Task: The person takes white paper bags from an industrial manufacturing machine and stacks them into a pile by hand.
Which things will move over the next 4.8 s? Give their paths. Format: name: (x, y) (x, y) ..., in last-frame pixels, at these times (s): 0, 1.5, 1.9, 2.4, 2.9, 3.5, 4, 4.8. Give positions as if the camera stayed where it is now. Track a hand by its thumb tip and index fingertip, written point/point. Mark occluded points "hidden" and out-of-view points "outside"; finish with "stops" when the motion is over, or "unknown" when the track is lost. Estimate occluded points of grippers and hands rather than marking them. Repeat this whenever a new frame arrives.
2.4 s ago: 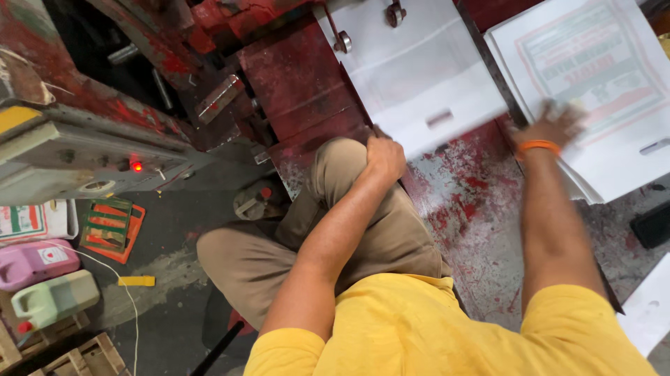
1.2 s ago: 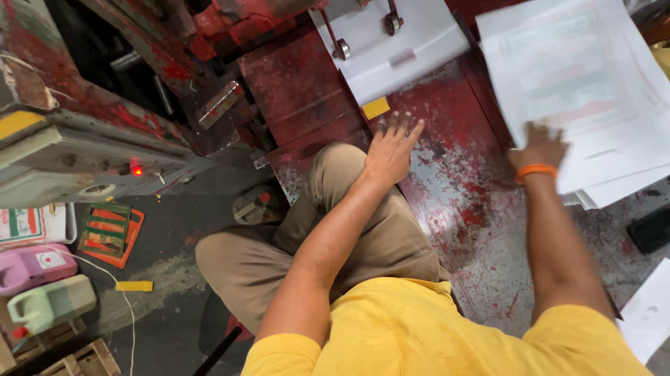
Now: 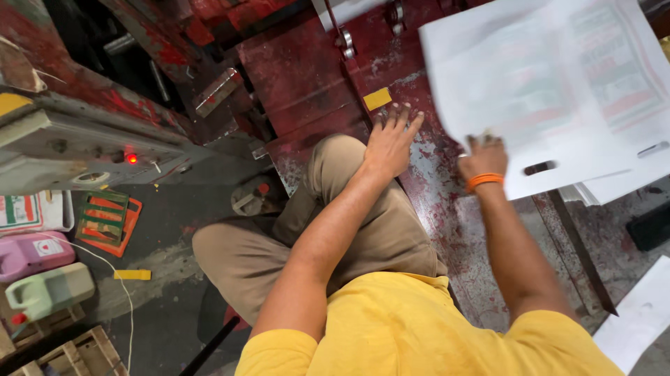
white printed bag: (623, 89) (432, 86) (403, 37) hidden hidden hidden hidden hidden
white printed bag: hidden (600, 92) (608, 102) (440, 100) (404, 45) hidden hidden hidden
white printed bag: hidden hidden hidden (594, 91) (594, 91) (437, 94) (399, 36) hidden
white printed bag: hidden hidden hidden hidden hidden (590, 86) (599, 88) (433, 85)
left hand: (405, 148)/(418, 112) (401, 144)/(418, 110) (409, 158)/(401, 142) (399, 144)/(404, 116) (399, 150)/(399, 127) (399, 149)/(407, 116) (403, 151)/(399, 131) (396, 153)/(390, 137)
right hand: (465, 155)/(471, 134) (401, 155)/(403, 123) (523, 145)/(551, 117) (403, 175)/(403, 151) (517, 134)/(565, 105) (401, 174)/(402, 146) (524, 141)/(555, 110) (449, 122)/(464, 103)

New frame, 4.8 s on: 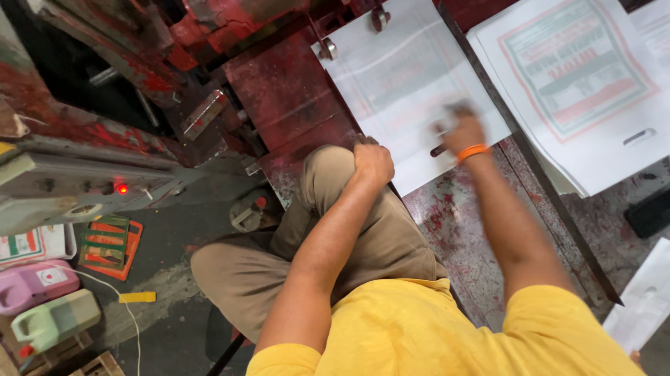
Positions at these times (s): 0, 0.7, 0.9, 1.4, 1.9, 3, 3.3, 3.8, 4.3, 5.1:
white printed bag: (574, 81) (421, 108) (409, 89) (354, 26) hidden hidden hidden hidden hidden hidden
white printed bag: hidden (570, 83) (570, 83) (530, 90) (407, 92) hidden hidden hidden hidden hidden
white printed bag: hidden hidden hidden (581, 86) (581, 86) (406, 89) (383, 60) hidden hidden hidden
white printed bag: hidden hidden hidden hidden hidden (570, 83) (570, 83) (427, 109) (397, 72) hidden
white printed bag: hidden hidden hidden hidden hidden hidden hidden (567, 79) (567, 79) (409, 90)
left hand: (383, 159)/(376, 143) (386, 150)/(390, 116) (387, 152)/(389, 120) (387, 153)/(390, 124) (389, 154)/(393, 118) (385, 155)/(382, 131) (385, 156)/(381, 142) (389, 148)/(393, 110) (384, 158)/(381, 137) (385, 154)/(391, 119)
right hand: (434, 125)/(447, 105) (393, 180)/(394, 159) (397, 163)/(394, 131) (484, 145)/(490, 125) (397, 169)/(394, 137) (402, 142)/(406, 118) (492, 95)/(543, 78) (387, 166)/(387, 140) (480, 120)/(515, 100) (395, 163)/(398, 133)

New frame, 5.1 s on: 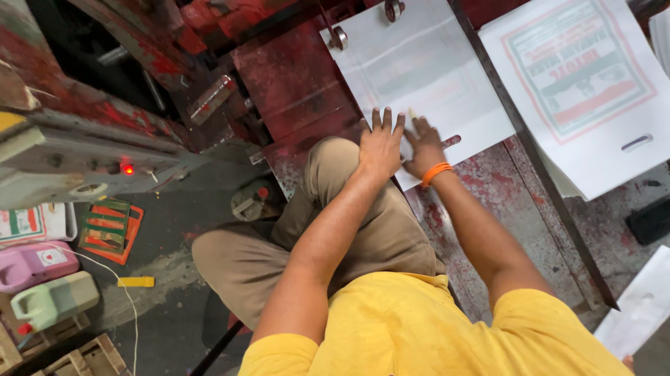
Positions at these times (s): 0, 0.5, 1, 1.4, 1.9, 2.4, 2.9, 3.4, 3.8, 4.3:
white printed bag: (419, 86) (365, 16) hidden hidden hidden hidden hidden hidden hidden hidden
white printed bag: (579, 84) (536, 87) (416, 84) (389, 37) hidden hidden hidden hidden hidden hidden
white printed bag: hidden (588, 81) (588, 81) (588, 81) (426, 107) (392, 54) hidden hidden hidden hidden
white printed bag: hidden hidden hidden hidden (578, 89) (578, 89) (427, 102) (398, 46) hidden hidden
white printed bag: hidden hidden hidden hidden hidden hidden (580, 81) (580, 81) (456, 120) (418, 89)
left hand: (392, 149)/(399, 114) (393, 148)/(393, 123) (392, 149)/(395, 118) (393, 149)/(391, 125) (390, 149)/(391, 123) (396, 157)/(387, 148) (392, 149)/(397, 116) (392, 153)/(395, 129) (432, 165)/(463, 127) (428, 153)/(425, 125)
right hand: (400, 159)/(405, 129) (479, 149)/(486, 126) (396, 167)/(395, 136) (514, 144)/(549, 114) (400, 181)/(399, 162) (518, 145)/(556, 116) (400, 179)/(401, 158) (512, 140)/(548, 112) (417, 183)/(419, 164) (458, 136)/(478, 108)

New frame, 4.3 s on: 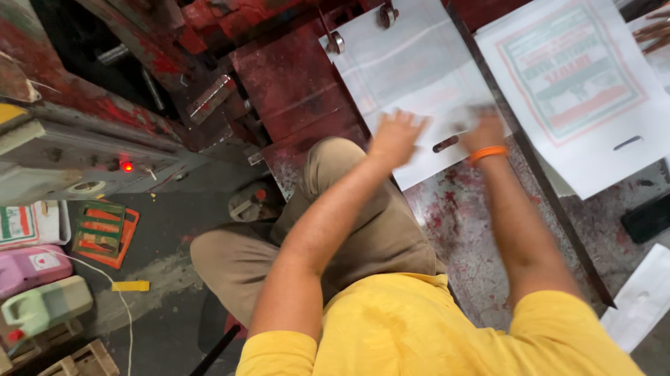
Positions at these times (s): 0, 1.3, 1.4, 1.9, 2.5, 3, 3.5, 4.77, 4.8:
white printed bag: hidden (559, 81) (520, 93) (416, 83) outside hidden hidden hidden hidden
white printed bag: hidden hidden (600, 74) (600, 74) (505, 92) (421, 75) outside hidden hidden
white printed bag: hidden hidden hidden hidden (598, 75) (598, 75) (514, 87) hidden hidden
white printed bag: hidden hidden hidden hidden hidden hidden (606, 75) (443, 109) (436, 104)
left hand: (426, 149)/(423, 122) (392, 142)/(400, 111) (393, 144)/(404, 111) (389, 148)/(396, 115) (392, 145)/(398, 114) (385, 150)/(382, 134) (395, 145)/(405, 113) (398, 144)/(411, 103) (396, 144)/(410, 103)
right hand: (454, 134)/(474, 106) (503, 146)/(523, 115) (477, 152)/(485, 131) (398, 157)/(402, 127) (459, 153)/(464, 139) (407, 137)/(414, 110) (468, 151)/(473, 137) (408, 179)/(410, 162) (404, 179)/(406, 159)

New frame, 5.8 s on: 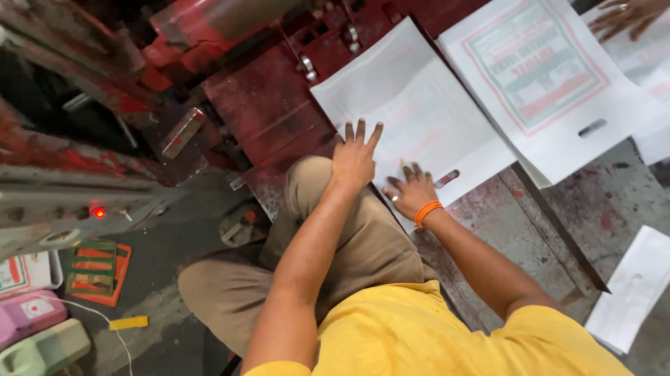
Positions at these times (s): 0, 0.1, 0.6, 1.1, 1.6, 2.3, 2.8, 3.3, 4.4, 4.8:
white printed bag: (414, 120) (398, 106) (360, 59) hidden hidden hidden hidden hidden hidden hidden
white printed bag: (539, 78) (539, 78) (539, 78) (410, 118) (374, 79) hidden hidden hidden hidden hidden
white printed bag: hidden hidden hidden (546, 78) (546, 78) (395, 103) (348, 47) hidden hidden hidden
white printed bag: hidden hidden hidden hidden hidden (545, 79) (541, 73) (393, 114) hidden hidden
white printed bag: hidden hidden hidden hidden hidden hidden hidden (542, 78) (393, 103) (363, 62)
left hand: (372, 162)/(380, 121) (370, 161)/(378, 122) (373, 162)/(368, 141) (373, 161)/(373, 127) (370, 161)/(365, 147) (369, 162)/(369, 130) (372, 160)/(368, 143) (367, 157)/(378, 117) (365, 157)/(367, 126) (369, 160)/(367, 133)
right hand: (389, 189)/(391, 173) (381, 188)/(379, 165) (488, 136)/(520, 112) (391, 191)/(391, 173) (485, 131)/(513, 109) (382, 189)/(381, 163) (484, 140)/(501, 110) (381, 186)/(380, 161) (380, 185)/(379, 159) (483, 136)/(515, 106)

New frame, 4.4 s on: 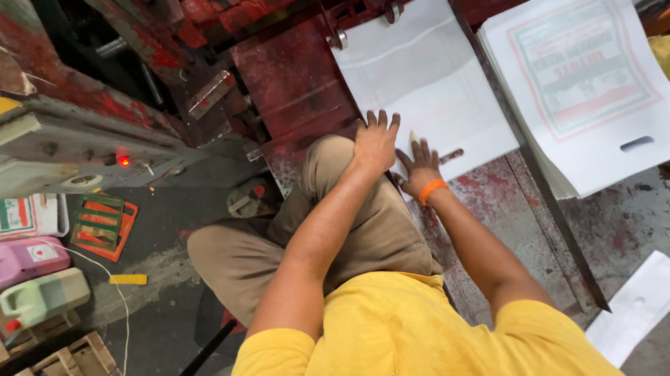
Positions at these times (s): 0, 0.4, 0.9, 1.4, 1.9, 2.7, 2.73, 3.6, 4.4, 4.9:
white printed bag: (424, 94) (399, 48) hidden hidden hidden hidden hidden hidden hidden hidden
white printed bag: (581, 84) (581, 84) (436, 112) (402, 56) hidden hidden hidden hidden hidden hidden
white printed bag: hidden hidden (581, 81) (581, 81) (447, 115) (364, 4) (364, 4) hidden hidden hidden
white printed bag: hidden hidden hidden hidden (582, 82) (542, 93) (525, 97) (387, 38) hidden hidden
white printed bag: hidden hidden hidden hidden hidden (626, 84) (626, 84) (580, 83) (417, 86) hidden
white printed bag: hidden hidden hidden hidden hidden hidden hidden hidden (581, 84) (485, 105)
left hand: (387, 146)/(393, 115) (390, 150)/(391, 123) (398, 143)/(421, 103) (387, 151)/(390, 136) (391, 146)/(402, 118) (390, 149)/(396, 123) (389, 149)/(397, 122) (389, 152)/(389, 139) (387, 151)/(397, 123) (399, 145)/(422, 107)
right hand: (396, 177)/(398, 151) (507, 141)/(545, 113) (407, 184)/(410, 166) (501, 133)/(541, 110) (411, 183)/(417, 168) (477, 151)/(489, 140) (466, 156)/(475, 146) (517, 152)/(552, 126) (434, 146)/(446, 126) (441, 164)/(446, 153)

